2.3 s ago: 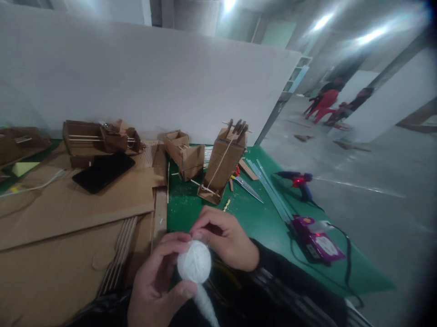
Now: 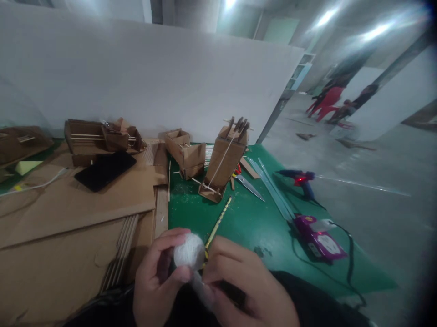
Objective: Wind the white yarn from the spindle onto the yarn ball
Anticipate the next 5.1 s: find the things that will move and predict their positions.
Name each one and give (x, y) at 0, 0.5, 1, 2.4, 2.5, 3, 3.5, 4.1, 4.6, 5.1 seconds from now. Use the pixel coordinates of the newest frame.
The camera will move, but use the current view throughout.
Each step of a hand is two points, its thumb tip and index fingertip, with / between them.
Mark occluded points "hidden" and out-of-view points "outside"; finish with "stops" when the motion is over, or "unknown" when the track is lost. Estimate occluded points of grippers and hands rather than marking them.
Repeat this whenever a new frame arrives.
white yarn ball: (189, 253) (194, 256) (183, 245) (178, 244) (179, 242) (191, 250) (196, 254) (187, 250) (188, 245) (193, 255)
left hand: (189, 265)/(184, 243) (191, 267)/(183, 232) (181, 251)/(178, 231) (174, 250)/(168, 234) (177, 246)/(171, 232) (187, 254)/(187, 238) (191, 258)/(187, 250) (192, 262)/(180, 234) (188, 253)/(183, 229) (189, 262)/(183, 234)
right hand: (208, 283)/(206, 299) (193, 229)/(192, 232) (194, 255)/(197, 265) (194, 245)/(193, 255) (195, 258)/(194, 267) (205, 270)/(205, 285) (195, 234)/(189, 235) (191, 229)/(190, 237) (201, 274)/(203, 286) (193, 231)/(193, 235)

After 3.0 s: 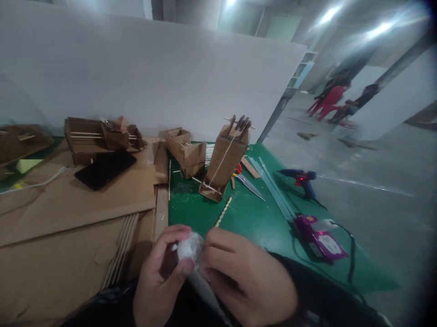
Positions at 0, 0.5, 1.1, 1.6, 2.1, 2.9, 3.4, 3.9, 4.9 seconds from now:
white yarn ball: (190, 250) (196, 254) (187, 250) (188, 244) (193, 254) (179, 242) (196, 260) (182, 252) (190, 245)
left hand: (187, 253)/(187, 238) (191, 258)/(187, 249) (192, 261)/(180, 233) (188, 253)/(183, 229) (189, 262)/(183, 234) (178, 249)/(172, 226) (193, 263)/(189, 235) (176, 260)/(170, 238) (192, 258)/(185, 231)
right hand: (205, 270)/(205, 286) (195, 234)/(189, 234) (191, 229)/(190, 236) (201, 274)/(203, 286) (193, 230)/(193, 234) (183, 246)/(186, 255) (202, 248)/(199, 258) (185, 237)/(186, 245) (191, 223)/(192, 228)

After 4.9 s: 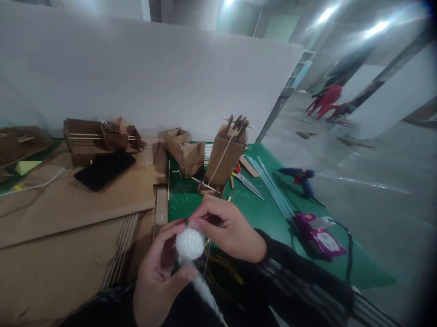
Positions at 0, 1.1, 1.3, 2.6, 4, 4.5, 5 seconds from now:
white yarn ball: (190, 243) (201, 263) (199, 260) (192, 256) (188, 256) (186, 242) (178, 236)
left hand: (192, 256)/(185, 230) (196, 270)/(193, 240) (193, 268)/(185, 236) (190, 265)/(185, 235) (182, 266)/(178, 242) (183, 255)/(186, 253) (183, 243)/(174, 222)
right hand: (191, 222)/(191, 226) (201, 247)/(197, 254) (194, 230)/(193, 234) (193, 221)/(195, 224) (195, 226)/(195, 232) (177, 250)/(178, 259) (180, 275)/(176, 288)

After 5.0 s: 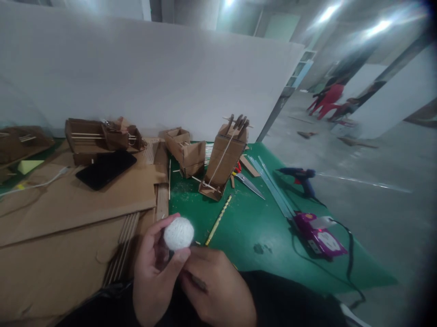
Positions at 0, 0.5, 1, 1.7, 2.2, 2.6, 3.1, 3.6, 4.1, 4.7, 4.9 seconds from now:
white yarn ball: (179, 234) (167, 232) (182, 233) (199, 258) (191, 255) (191, 246) (196, 257) (182, 238) (196, 259) (184, 245) (194, 251)
left hand: (184, 241)/(175, 220) (153, 231)/(172, 222) (181, 233)/(181, 228) (198, 262)/(196, 236) (192, 266)/(183, 234) (189, 253)/(187, 229) (200, 270)/(189, 240) (182, 247)/(174, 227) (196, 272)/(188, 234) (187, 254)/(180, 230) (197, 259)/(194, 230)
right hand: (181, 273)/(177, 285) (189, 274)/(189, 282) (184, 284)/(183, 286) (209, 244)/(204, 252) (189, 236)/(193, 247) (204, 273)/(206, 288) (196, 225)/(194, 230) (195, 270)/(197, 283) (200, 234)/(196, 238) (198, 275)/(200, 289) (208, 271)/(210, 288)

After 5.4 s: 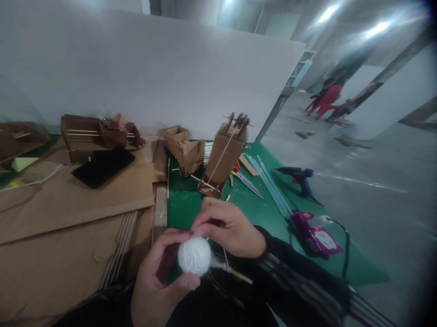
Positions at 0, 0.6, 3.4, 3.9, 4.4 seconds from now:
white yarn ball: (195, 256) (184, 244) hidden hidden (172, 266)
wooden spindle with white yarn: (216, 263) (216, 263) (231, 248) (229, 237) (228, 229)
left hand: (199, 270)/(187, 238) (188, 249)/(180, 227) unknown
right hand: (195, 230)/(193, 233) (189, 253)/(191, 261) (230, 264)/(219, 253) (225, 248)/(225, 248) (222, 241)/(217, 232)

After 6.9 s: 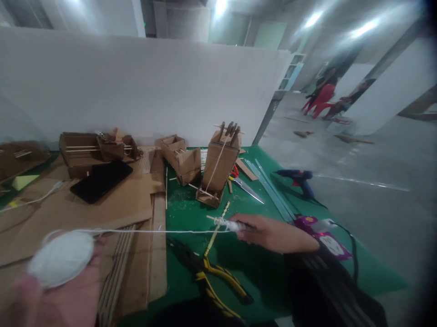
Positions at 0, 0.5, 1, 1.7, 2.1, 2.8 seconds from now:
white yarn ball: hidden hidden hidden (167, 262) (160, 244) (191, 285)
right hand: (236, 233)/(231, 234) (223, 246)/(205, 219) (205, 246)/(199, 258) (179, 285)/(173, 246) (174, 287)/(182, 301) (192, 239)/(189, 249)

